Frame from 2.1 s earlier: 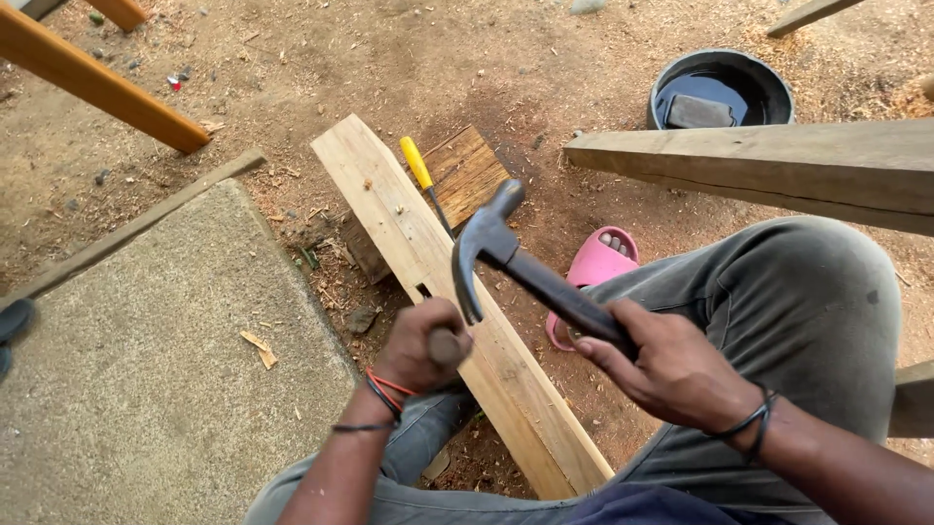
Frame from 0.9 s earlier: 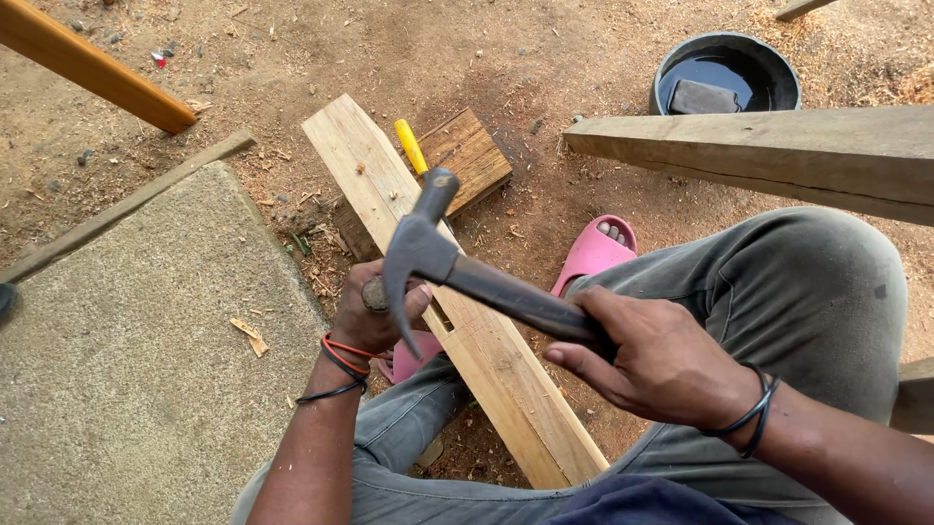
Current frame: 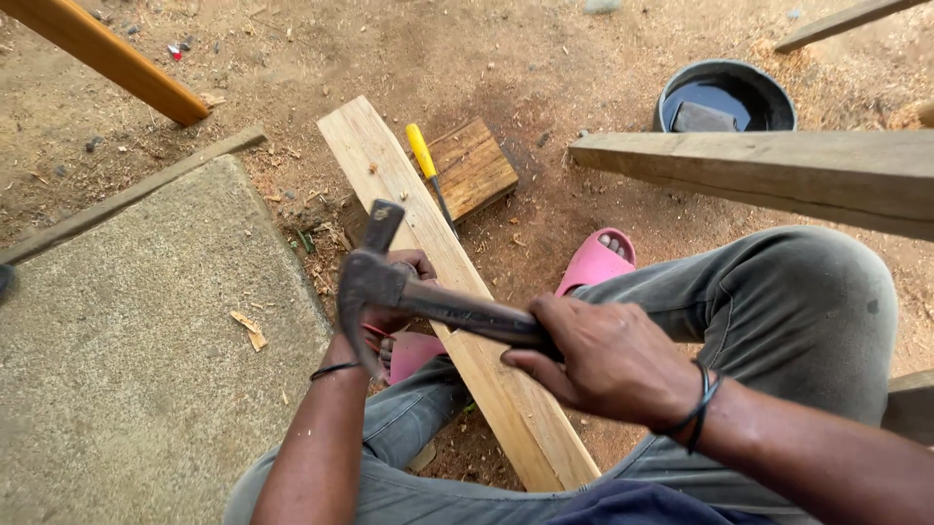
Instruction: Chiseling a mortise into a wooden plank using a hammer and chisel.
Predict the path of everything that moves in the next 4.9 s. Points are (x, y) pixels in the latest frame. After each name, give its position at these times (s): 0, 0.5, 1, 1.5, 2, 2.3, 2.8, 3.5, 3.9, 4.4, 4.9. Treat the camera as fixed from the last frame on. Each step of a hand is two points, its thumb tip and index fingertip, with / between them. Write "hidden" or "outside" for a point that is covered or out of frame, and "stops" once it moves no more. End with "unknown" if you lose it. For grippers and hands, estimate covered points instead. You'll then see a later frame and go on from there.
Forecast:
dark claw hammer: (433, 302) (489, 319) (521, 288) (479, 305) (468, 334) (515, 321) (515, 289) (481, 351) (483, 344) (489, 380) (549, 350)
wooden-handled chisel: (444, 328) (468, 344) (423, 286) (422, 307) (466, 353) (491, 379) (429, 318) hidden hidden (448, 329) (408, 296)
left hand: (432, 302)/(428, 287) (469, 323)/(462, 329) (455, 295)/(453, 295) (460, 309)/(447, 275) (458, 322)/(447, 315) (493, 368)/(481, 363) (465, 321)/(456, 318) (470, 349)/(458, 341) (470, 343)/(461, 337) (474, 343)/(462, 339) (438, 291)/(433, 294)
right hand: (512, 361)/(544, 325) (542, 373)/(561, 345) (568, 362)/(585, 334) (545, 380)/(561, 335) (526, 384)/(551, 354) (563, 383)/(574, 349) (561, 362)/(586, 331) (556, 400)/(565, 345) (553, 392)/(577, 354) (551, 413)/(566, 356) (582, 405)/(592, 384)

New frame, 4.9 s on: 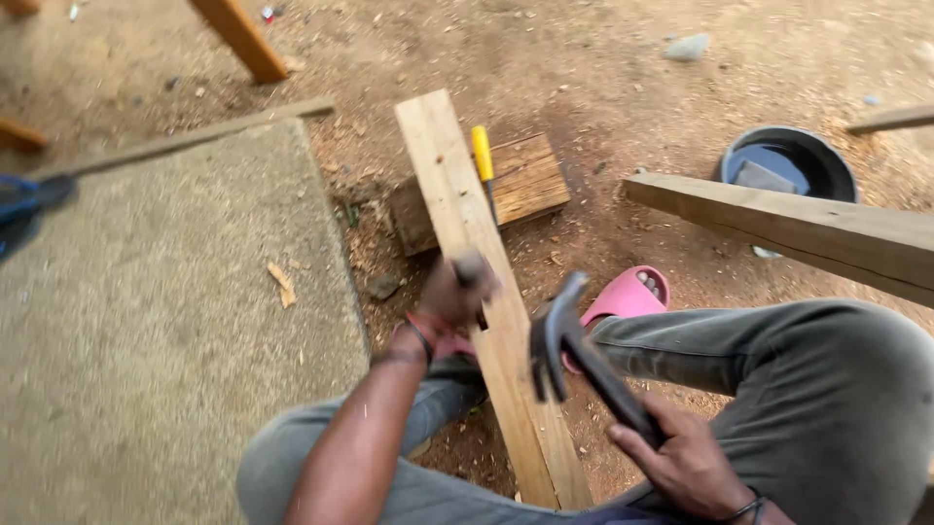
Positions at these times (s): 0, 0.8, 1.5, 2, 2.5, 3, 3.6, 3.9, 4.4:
dark claw hammer: (591, 365) (615, 345) (611, 348) (614, 348) (609, 343) (609, 344) (609, 295) (561, 285) (531, 290)
wooden-handled chisel: (467, 274) (426, 247) (444, 247) (448, 246) (450, 248) (456, 251) (459, 255) (461, 248) hidden
left hand: (497, 277)/(491, 280) (463, 245)/(460, 249) (481, 238)/(475, 254) (482, 240)/(478, 238) (485, 240)/(486, 247) (491, 242)/(490, 252) (499, 247)/(496, 255) (493, 244)/(493, 248) (487, 247)/(487, 242)
right hand: (613, 426)/(625, 410) (623, 408)/(630, 418) (614, 406)/(626, 422) (618, 400)/(627, 416) (616, 401)/(626, 415) (615, 399)/(626, 413) (629, 375)/(652, 349) (601, 374)/(627, 328) (576, 371)/(610, 327)

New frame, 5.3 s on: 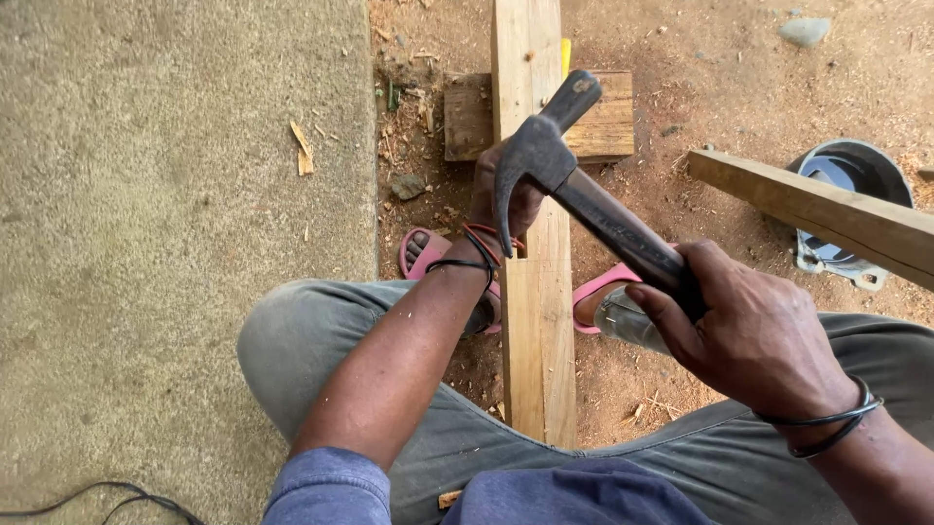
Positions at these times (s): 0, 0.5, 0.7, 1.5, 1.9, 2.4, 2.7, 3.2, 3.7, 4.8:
dark claw hammer: (598, 211) (588, 213) (617, 191) (583, 225) (596, 269) (678, 228) (655, 221) (631, 231) (613, 245) (589, 263)
wooden-handled chisel: hidden hidden (533, 165) (526, 168) (523, 170) (543, 184) (537, 194) (521, 168) (506, 143) hidden
left hand: (560, 169)/(558, 156) (538, 163)/(554, 145) (556, 162)/(560, 141) (557, 184)/(558, 168) (555, 167)/(547, 174) (576, 182)/(560, 195) (563, 188)/(565, 200) (571, 206)/(568, 197) (542, 156)/(545, 165) (538, 217)/(549, 218)
right hand: (631, 298)/(680, 274) (630, 296)/(679, 280) (645, 292)/(696, 258) (624, 299)/(665, 282) (616, 345)/(643, 336) (679, 324)/(716, 327) (665, 323)/(712, 301) (647, 333)/(697, 287) (632, 333)/(673, 326) (627, 343)/(669, 320)

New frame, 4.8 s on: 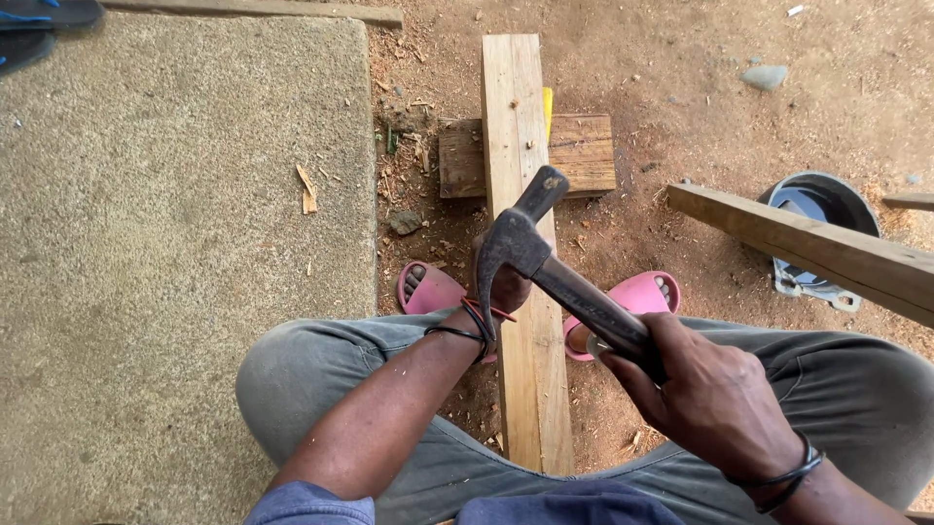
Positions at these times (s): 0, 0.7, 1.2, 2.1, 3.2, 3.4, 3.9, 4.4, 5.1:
dark claw hammer: (569, 289) (566, 288) (571, 296) (650, 316) (678, 332) (674, 306) (646, 307) (647, 310) (601, 317)
wooden-handled chisel: hidden hidden hidden (530, 226) (520, 234) (525, 234) (515, 238) (509, 240) hidden
left hand: (524, 247)/(535, 248) (546, 257)/(544, 253) (548, 267)/(542, 254) (561, 221)/(544, 240) (558, 219)/(535, 231) (567, 224)/(541, 236) (566, 246)/(546, 239) (556, 246)/(536, 242) (541, 242)/(539, 222)
right hand: (608, 363)/(646, 340) (615, 368)/(647, 344) (612, 378)/(646, 351) (657, 386)/(676, 388) (682, 391)/(698, 390) (682, 377)/(701, 350) (679, 396)/(697, 337) (676, 401)/(699, 342) (660, 402)/(686, 345)

